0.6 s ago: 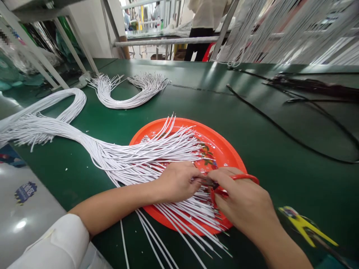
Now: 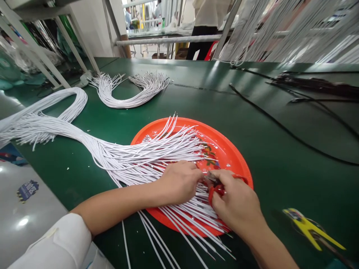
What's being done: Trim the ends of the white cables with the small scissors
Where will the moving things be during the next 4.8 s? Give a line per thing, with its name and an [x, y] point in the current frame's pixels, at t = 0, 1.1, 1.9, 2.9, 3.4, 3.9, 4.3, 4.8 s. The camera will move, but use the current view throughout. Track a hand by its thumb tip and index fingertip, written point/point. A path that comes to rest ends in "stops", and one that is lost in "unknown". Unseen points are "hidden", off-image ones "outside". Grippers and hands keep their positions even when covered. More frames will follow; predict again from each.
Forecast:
small red-handled scissors: [217, 186] [235, 181] [234, 184] [240, 183] [249, 184] [241, 183] [217, 184] [215, 181]
thin white cable: [202, 176] [209, 178] [207, 171] [210, 171] [208, 170] [210, 175] [201, 162] [202, 162]
left hand: [196, 179]/[200, 181] [200, 180]/[206, 184] [207, 170]/[209, 175] [208, 174]/[211, 169] [206, 169]/[210, 170] [207, 175]/[213, 177] [202, 163]/[205, 164] [201, 163]/[207, 165]
right hand: [215, 186]/[208, 178] [215, 171]/[230, 176] [213, 171]/[226, 172] [215, 173]/[230, 171] [223, 169]/[235, 166] [218, 171]/[229, 171] [207, 177]/[212, 172] [210, 178]/[212, 170]

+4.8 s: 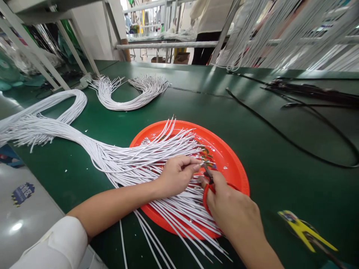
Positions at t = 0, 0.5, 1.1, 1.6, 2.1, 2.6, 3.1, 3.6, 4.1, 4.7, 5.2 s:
small red-handled scissors: [212, 184] [213, 185] [212, 185] [213, 186] [215, 187] [239, 187] [225, 189] [240, 196] [241, 196] [237, 184] [231, 190]
thin white cable: [200, 164] [201, 165] [201, 165] [203, 165] [203, 166] [204, 169] [208, 181] [212, 193] [213, 193] [208, 174] [205, 173]
left hand: [198, 166]/[204, 168] [199, 166]/[204, 166] [199, 166]/[204, 166] [201, 168]/[206, 167] [202, 170]/[207, 168] [202, 170]/[202, 170] [204, 182]/[209, 185] [208, 190]/[211, 193] [207, 189]/[211, 193] [202, 175]/[205, 177] [203, 175]/[207, 179]
right hand: [207, 181]/[209, 173] [207, 182]/[210, 174] [208, 182]/[212, 175] [208, 182]/[212, 179] [214, 186]/[217, 186] [214, 177]/[221, 171] [218, 185]/[214, 181] [213, 187]/[225, 185] [212, 187]/[226, 186] [215, 174]/[224, 170] [216, 179]/[214, 174]

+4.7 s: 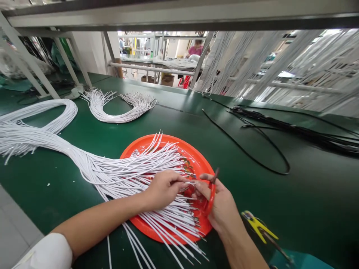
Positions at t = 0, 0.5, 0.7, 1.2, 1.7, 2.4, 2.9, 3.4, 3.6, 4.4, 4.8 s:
small red-handled scissors: [211, 191] [207, 195] [206, 196] [205, 193] [191, 199] [191, 197] [192, 198] [205, 195] [204, 196] [201, 194] [203, 191]
thin white cable: [189, 183] [187, 182] [186, 183] [187, 181] [185, 175] [187, 182] [187, 183] [184, 178] [185, 180] [186, 185] [183, 181]
left hand: [185, 184]/[187, 186] [185, 184]/[188, 187] [183, 184]/[186, 189] [185, 181]/[186, 185] [184, 178]/[185, 176] [187, 184]/[188, 184] [188, 186]/[189, 188] [186, 181]/[186, 183] [186, 183]/[186, 185] [183, 187]/[184, 192] [184, 181]/[183, 187]
right hand: [194, 182]/[202, 179] [196, 187]/[194, 183] [196, 193]/[185, 187] [192, 181]/[197, 181] [178, 191]/[182, 195] [182, 192]/[181, 189] [181, 192]/[183, 192] [189, 183]/[194, 179] [190, 182]/[196, 178] [195, 192]/[190, 185] [195, 192]/[187, 183]

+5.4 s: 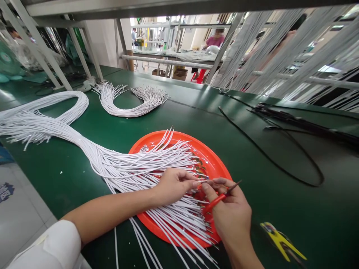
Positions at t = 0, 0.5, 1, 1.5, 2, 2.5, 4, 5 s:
small red-handled scissors: [221, 197] [222, 191] [239, 192] [230, 191] [229, 189] [236, 201] [227, 200] [222, 200]
thin white cable: hidden hidden hidden hidden [191, 172] [204, 182] [204, 186] [201, 184]
left hand: [200, 184]/[198, 186] [200, 189]/[198, 192] [193, 186]/[199, 187] [187, 189]/[198, 191] [191, 179]/[189, 180] [202, 182]/[204, 184] [200, 187]/[202, 189] [197, 185]/[199, 188]
right hand: [204, 183]/[214, 182] [210, 178]/[216, 180] [226, 180]/[232, 175] [220, 182]/[222, 177] [220, 181]/[221, 176] [219, 182]/[224, 179] [210, 184]/[217, 185] [208, 185]/[214, 187]

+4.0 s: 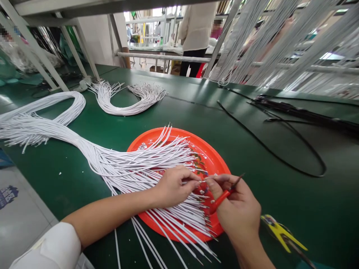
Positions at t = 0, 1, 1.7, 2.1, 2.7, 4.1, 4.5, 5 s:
small red-handled scissors: [225, 194] [221, 195] [202, 194] [200, 195] [220, 194] [215, 194] [218, 194] [213, 188]
thin white cable: [202, 181] [199, 180] [198, 177] [197, 178] [196, 175] [200, 180] [202, 181] [197, 175]
left hand: [198, 183]/[201, 184] [196, 180]/[198, 184] [195, 177]/[197, 177] [195, 179]/[197, 180] [195, 174]/[195, 175] [195, 180]/[198, 186] [202, 185]/[200, 184] [198, 176]/[196, 182]
right hand: [208, 179]/[215, 179] [206, 180]/[213, 182] [192, 183]/[193, 186] [191, 185]/[192, 188] [201, 179]/[207, 180] [206, 184]/[208, 181] [206, 182]/[211, 179] [203, 179]/[209, 178]

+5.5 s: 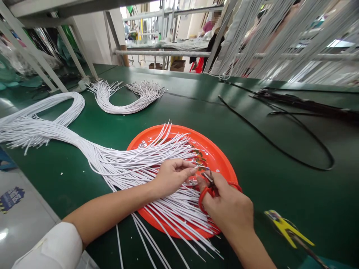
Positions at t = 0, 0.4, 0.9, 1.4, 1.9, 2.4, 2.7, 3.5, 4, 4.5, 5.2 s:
small red-handled scissors: [213, 188] [212, 187] [211, 186] [216, 190] [221, 195] [224, 191] [220, 191] [220, 189] [219, 181] [223, 179] [228, 184]
thin white cable: [196, 167] [199, 171] [197, 170] [199, 172] [201, 176] [201, 175] [200, 176] [199, 176] hidden hidden hidden
left hand: [200, 170]/[196, 171] [200, 175]/[198, 173] [197, 174]/[197, 173] [197, 174]/[197, 173] [200, 179]/[200, 178] [201, 177]/[199, 179] [203, 178]/[195, 172] [200, 178]/[196, 175] [185, 179]/[187, 182] [180, 170]/[182, 171] [194, 168]/[197, 170]
right hand: [202, 179]/[205, 173] [210, 184]/[206, 171] [210, 184]/[204, 171] [205, 177]/[207, 173] [206, 178]/[208, 173] [208, 175]/[214, 169] [204, 178]/[209, 172] [203, 174]/[210, 168] [206, 174]/[211, 170] [212, 170]/[216, 169] [213, 170]/[217, 168]

